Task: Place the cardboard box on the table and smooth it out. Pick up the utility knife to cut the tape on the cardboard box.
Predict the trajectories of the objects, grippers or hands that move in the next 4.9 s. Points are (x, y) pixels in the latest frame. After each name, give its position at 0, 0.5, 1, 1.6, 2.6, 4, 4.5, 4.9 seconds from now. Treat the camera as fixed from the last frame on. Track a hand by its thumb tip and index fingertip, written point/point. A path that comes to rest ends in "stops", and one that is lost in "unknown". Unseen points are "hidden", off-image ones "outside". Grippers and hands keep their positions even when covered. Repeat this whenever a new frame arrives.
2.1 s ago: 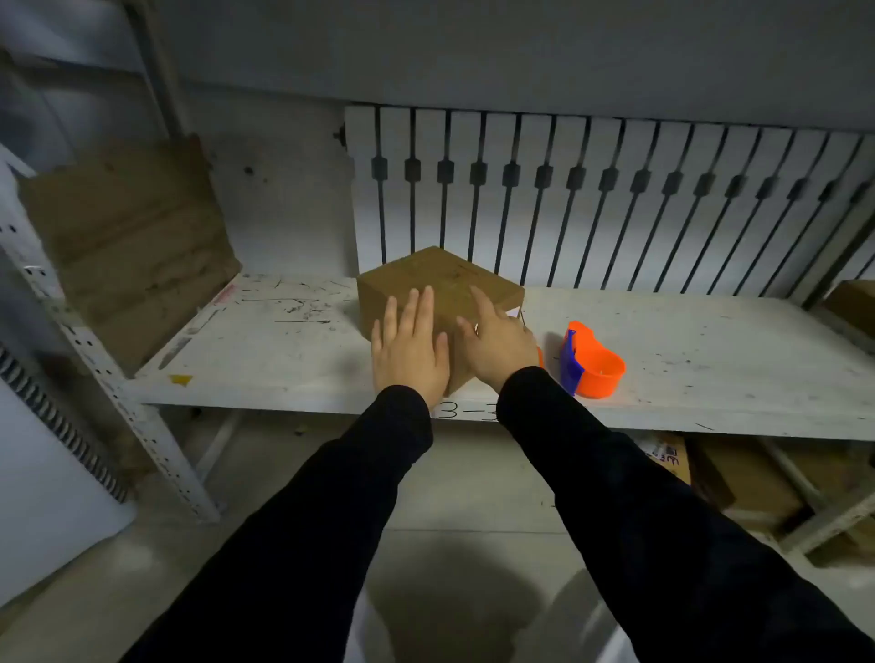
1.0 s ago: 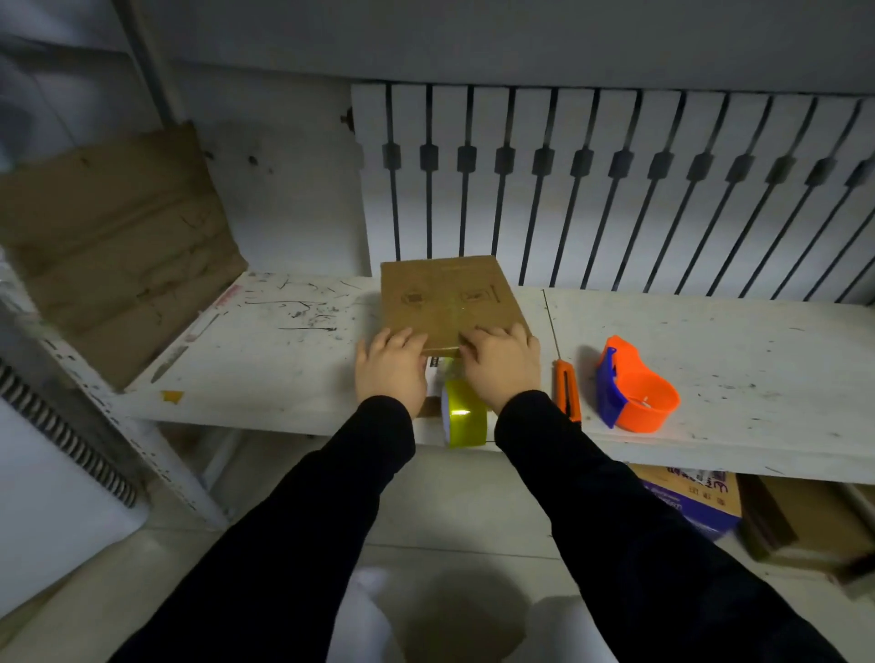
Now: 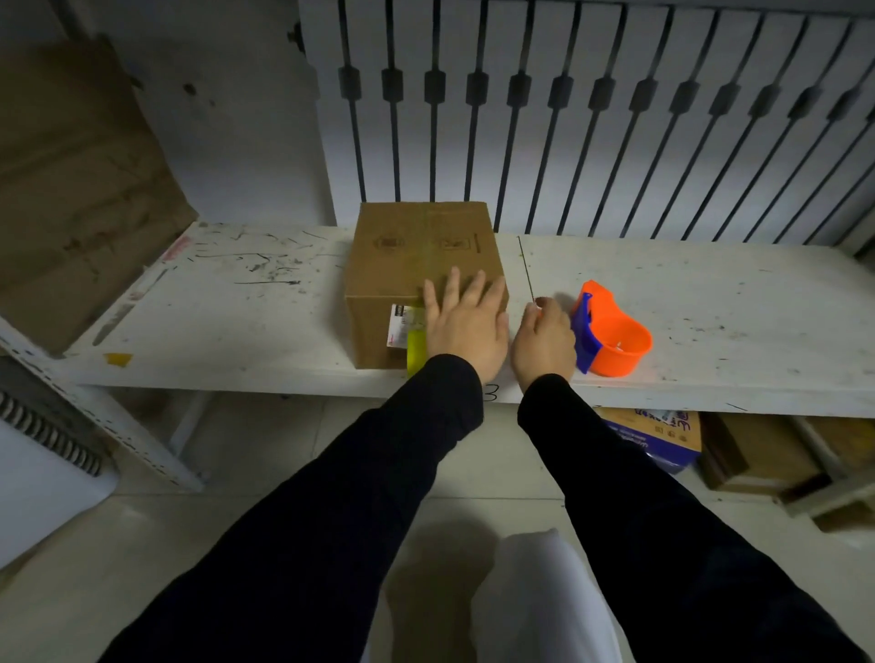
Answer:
yellow tape roll: (416, 351) (416, 351) (416, 351) hidden (425, 368) (436, 361) (483, 398) (571, 375)
orange utility knife: (541, 331) (540, 330) (550, 331) (557, 333) (454, 316) (456, 322) (529, 333) (591, 342)
left hand: (504, 305)/(499, 268) (506, 329)/(500, 281) (505, 334)/(497, 279) (491, 350)/(470, 304) (414, 341)/(397, 334) (406, 322)/(407, 324) (474, 344)/(476, 345) (580, 360)/(565, 337)
right hand: (533, 302)/(539, 302) (538, 353)/(553, 351) (533, 348)/(530, 344) (547, 334)/(536, 344) (499, 334)/(479, 301) (495, 321)/(487, 312) (529, 345)/(532, 342) (588, 366)/(595, 361)

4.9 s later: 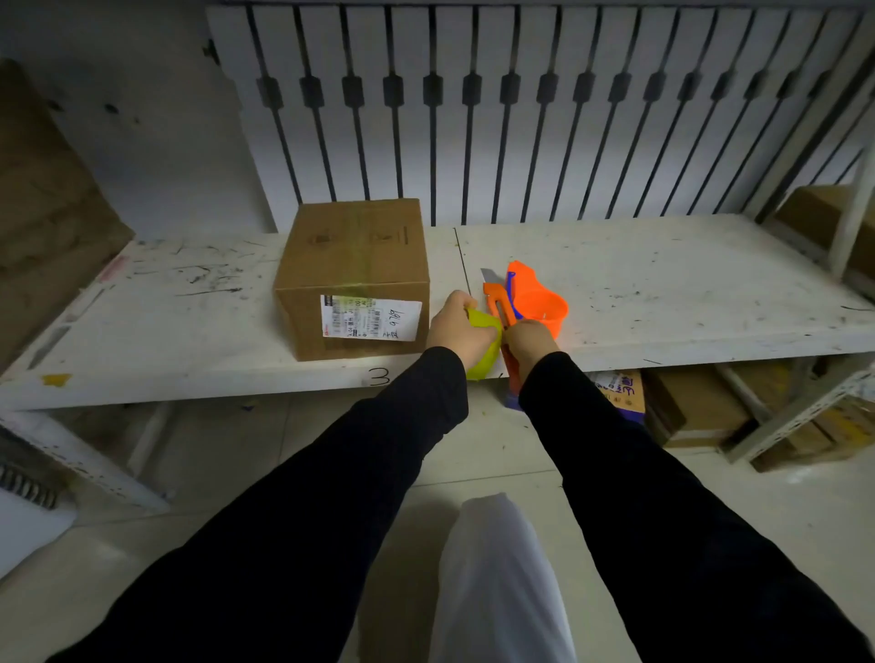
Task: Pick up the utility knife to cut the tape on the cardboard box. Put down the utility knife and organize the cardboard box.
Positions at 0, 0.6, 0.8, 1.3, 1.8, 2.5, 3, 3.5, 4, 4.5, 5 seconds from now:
yellow tape roll: (481, 342) (465, 307) (462, 303) (449, 310) (449, 310) (449, 310) (449, 310) (449, 310) (449, 310) (449, 310) (460, 305)
left hand: (492, 329)/(480, 311) (468, 334)/(487, 293) (461, 331)/(486, 293) (462, 332)/(471, 271) (434, 286)/(444, 237) (342, 278)/(336, 250) (340, 300)/(332, 268) (317, 325)/(331, 260) (264, 335)/(285, 269) (408, 290)/(418, 238) (464, 326)/(471, 297)
right hand: (507, 336)/(508, 329) (501, 348)/(491, 334) (511, 333)/(504, 322) (515, 321)/(512, 312) (464, 281)/(461, 261) (359, 283)/(368, 261) (355, 306)/(378, 291) (359, 305)/(373, 263) (323, 307)/(350, 273) (430, 294)/(439, 268) (513, 325)/(514, 296)

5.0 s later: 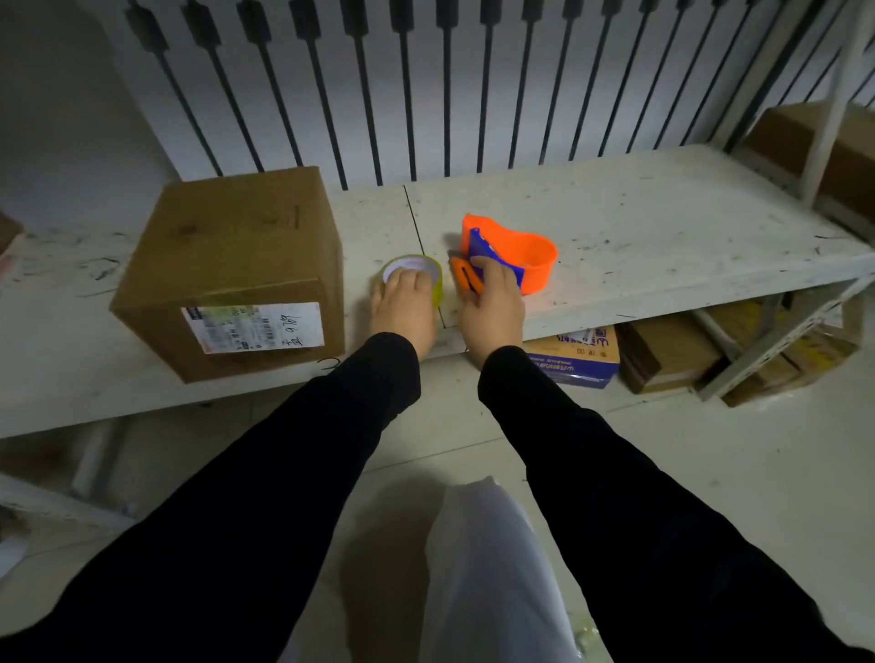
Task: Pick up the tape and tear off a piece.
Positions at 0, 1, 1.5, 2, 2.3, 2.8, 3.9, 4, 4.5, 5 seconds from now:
yellow tape roll: (412, 278) (417, 283) (410, 288) (418, 331) (430, 347) (427, 352) (409, 338) (406, 339) (402, 334) (413, 339)
left hand: (418, 301)/(423, 267) (397, 311)/(403, 282) (394, 307)/(401, 290) (419, 300)/(410, 312) (432, 308)/(426, 318) (438, 296)/(428, 297) (377, 272)/(397, 281) (379, 271)/(395, 278) (374, 267)/(386, 265) (382, 269)/(383, 257)
right hand: (472, 295)/(471, 261) (428, 280)/(442, 244) (428, 278)/(421, 272) (432, 283)/(424, 285) (448, 285)/(439, 287) (438, 271)/(427, 276) (411, 294)/(453, 254) (413, 294)/(438, 270) (420, 275)/(414, 268) (432, 281)/(447, 274)

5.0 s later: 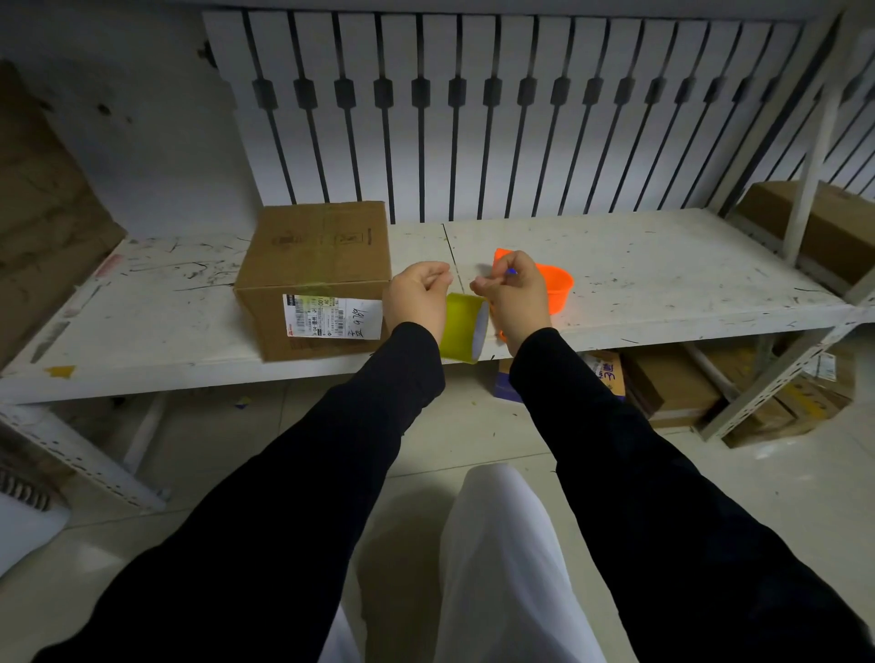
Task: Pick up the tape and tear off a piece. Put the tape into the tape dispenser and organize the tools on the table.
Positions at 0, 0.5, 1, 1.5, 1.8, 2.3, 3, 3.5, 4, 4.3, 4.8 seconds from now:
yellow tape roll: (463, 327) (459, 332) (462, 336) (462, 331) (451, 336) (454, 336) (476, 309) (512, 305) (557, 262) (587, 255) (599, 272)
orange and blue tape dispenser: (544, 284) (544, 284) (544, 284) (544, 284) (544, 284) (544, 284) (544, 284) (544, 284) (544, 284) (545, 267) (534, 276)
left hand: (446, 272)/(445, 265) (441, 270)/(441, 260) (446, 279)/(453, 272) (450, 279)/(456, 286) (452, 281)/(459, 283) (456, 304)/(431, 275) (473, 297)/(478, 300) (532, 301)/(518, 304) (550, 285)/(520, 235) (555, 285)/(542, 256) (554, 303)/(537, 301)
right hand: (481, 285)/(496, 277) (477, 278)/(470, 267) (485, 283)/(476, 278) (487, 280)/(477, 283) (474, 284)/(467, 285) (463, 278)/(457, 285) (492, 268)/(491, 271) (530, 267)/(508, 273) (563, 276)/(561, 272) (589, 270)/(585, 266) (596, 285)/(592, 281)

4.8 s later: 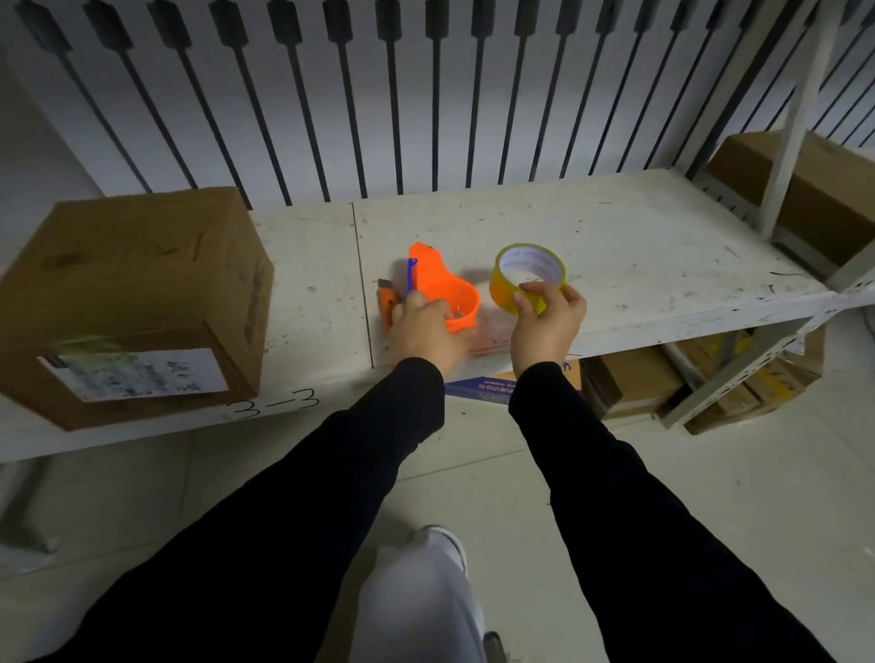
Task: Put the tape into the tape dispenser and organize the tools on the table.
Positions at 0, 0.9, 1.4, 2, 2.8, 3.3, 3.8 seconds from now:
yellow tape roll: (528, 278) (478, 301) (474, 300) (472, 311) stops
orange utility knife: (388, 306) (388, 306) (365, 320) (328, 318) (291, 328) (307, 352) (332, 340)
orange and blue tape dispenser: (440, 288) (416, 293) (413, 302) stops
left hand: (470, 322)/(451, 317) (446, 331)/(421, 309) (390, 352)/(351, 334) (358, 344)/(363, 345) (292, 337)/(337, 340) (326, 385)/(346, 366) (339, 366)/(352, 359)
right hand: (524, 296)/(520, 289) (480, 318)/(480, 297) (467, 305)/(495, 281) (339, 316)/(339, 333) (301, 346)/(287, 350) (327, 353)/(311, 369) (347, 354)/(357, 346)

